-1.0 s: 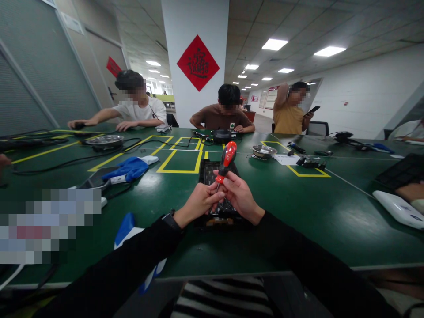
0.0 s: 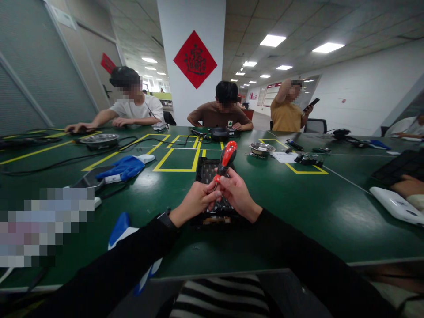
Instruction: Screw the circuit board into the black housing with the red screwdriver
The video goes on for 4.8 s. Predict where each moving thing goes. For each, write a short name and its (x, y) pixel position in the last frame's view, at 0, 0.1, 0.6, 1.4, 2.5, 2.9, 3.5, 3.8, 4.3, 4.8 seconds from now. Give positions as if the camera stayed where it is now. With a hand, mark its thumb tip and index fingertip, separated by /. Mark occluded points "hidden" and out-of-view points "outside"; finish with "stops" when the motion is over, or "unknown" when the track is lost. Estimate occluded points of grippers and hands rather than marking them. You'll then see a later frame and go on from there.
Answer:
left hand: (222, 191)/(218, 200) (221, 191)/(218, 199) (222, 193)/(217, 202) (221, 191)/(217, 200) (221, 191)/(216, 200) (222, 192)/(216, 201) (220, 189)/(217, 201) (190, 140)/(205, 163) (182, 153)/(187, 167) (206, 158)/(208, 172)
right hand: (221, 179)/(217, 171) (222, 177)/(214, 171) (216, 185)/(218, 172) (222, 178)/(213, 173) (219, 181)/(217, 174) (218, 184)/(216, 173) (224, 174)/(219, 173) (231, 169)/(224, 169) (231, 170)/(222, 171) (227, 173)/(217, 170)

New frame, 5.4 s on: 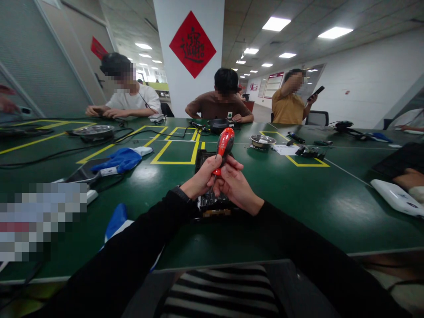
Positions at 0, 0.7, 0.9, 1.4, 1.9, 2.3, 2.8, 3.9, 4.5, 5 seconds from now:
left hand: (220, 156)/(235, 166) (218, 155)/(224, 164) (216, 156)/(226, 162) (219, 158)/(224, 163) (220, 161)/(227, 164) (222, 162)/(228, 167) (218, 159)/(229, 164) (218, 156)/(230, 161) (223, 160)/(229, 162) (217, 153)/(235, 156)
right hand: (221, 168)/(213, 169) (215, 175)/(211, 180) (215, 177)/(211, 179) (217, 176)/(211, 174) (217, 175)/(212, 171) (217, 175)/(213, 175) (217, 175)/(212, 172) (220, 172)/(214, 170) (219, 172)/(212, 169) (228, 162)/(220, 164)

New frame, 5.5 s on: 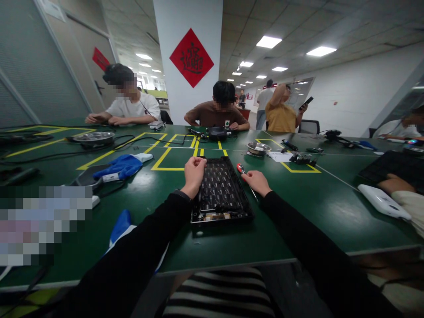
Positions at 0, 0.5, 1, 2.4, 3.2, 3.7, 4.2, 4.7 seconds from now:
left hand: (205, 159)/(204, 161) (210, 167)/(212, 166) (212, 166)/(213, 168) (216, 166)/(215, 169) (216, 166)/(215, 170) (217, 167)/(215, 172) (217, 167)/(215, 174) (189, 161)/(189, 163)
right hand: (243, 174)/(249, 181) (223, 181)/(220, 178) (219, 183)/(217, 184) (224, 209)/(221, 209) (220, 198)/(218, 198) (238, 173)/(237, 168) stops

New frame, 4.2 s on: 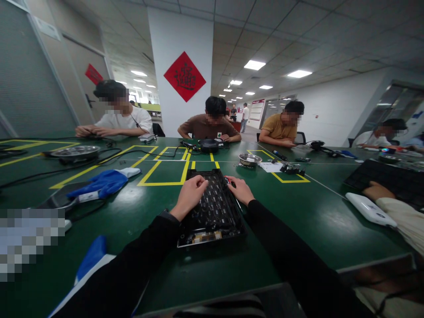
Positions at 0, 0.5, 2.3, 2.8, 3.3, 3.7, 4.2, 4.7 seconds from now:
red and black screwdriver: (230, 183) (230, 183) (230, 183) (230, 183) (230, 183) (230, 183) (238, 185) (237, 166)
white and blue work glove: (98, 265) (98, 265) (98, 265) (160, 259) (137, 264) stops
left hand: (207, 181)/(205, 188) (179, 175)/(178, 177) (175, 186)/(163, 181) (178, 184)/(174, 184) (167, 236)/(172, 218) (174, 225)/(177, 214) (217, 221)/(223, 218) (207, 211)/(210, 209)

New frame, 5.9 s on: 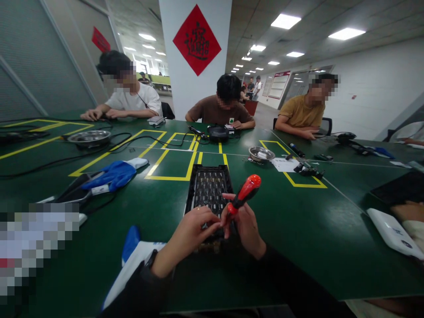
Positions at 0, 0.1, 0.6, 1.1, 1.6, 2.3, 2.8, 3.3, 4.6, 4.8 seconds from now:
red and black screwdriver: (237, 203) (237, 202) (236, 207) (231, 204) (229, 205) (230, 204) (229, 207) (230, 206) stops
left hand: (220, 224)/(220, 226) (218, 224)/(218, 226) (215, 224)/(219, 223) (216, 226)/(218, 230) (216, 227)/(216, 232) (217, 227)/(217, 234) (216, 227)/(216, 234) (216, 228)/(217, 233) (215, 225)/(215, 233) (216, 226)/(220, 228)
right hand: (240, 206)/(227, 197) (241, 205)/(226, 197) (237, 210)/(229, 203) (228, 216)/(228, 205) (231, 212)/(225, 205) (231, 213)/(223, 205) (231, 216)/(225, 204) (227, 219)/(228, 208) (232, 212)/(221, 200) (228, 215)/(223, 205)

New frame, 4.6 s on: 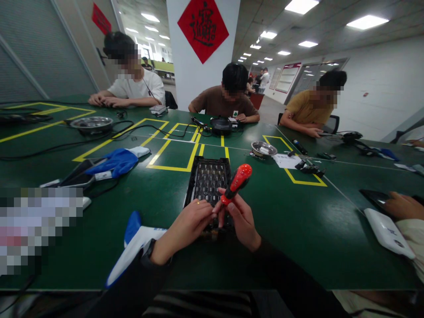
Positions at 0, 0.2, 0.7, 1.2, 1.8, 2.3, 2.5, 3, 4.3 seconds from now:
right hand: (231, 204)/(221, 192) (226, 207)/(223, 197) (231, 203)/(221, 194) (224, 208)/(226, 199) (227, 207)/(223, 198) (228, 208)/(226, 197) (230, 205)/(222, 198) (229, 208)/(226, 196) (227, 208)/(224, 200)

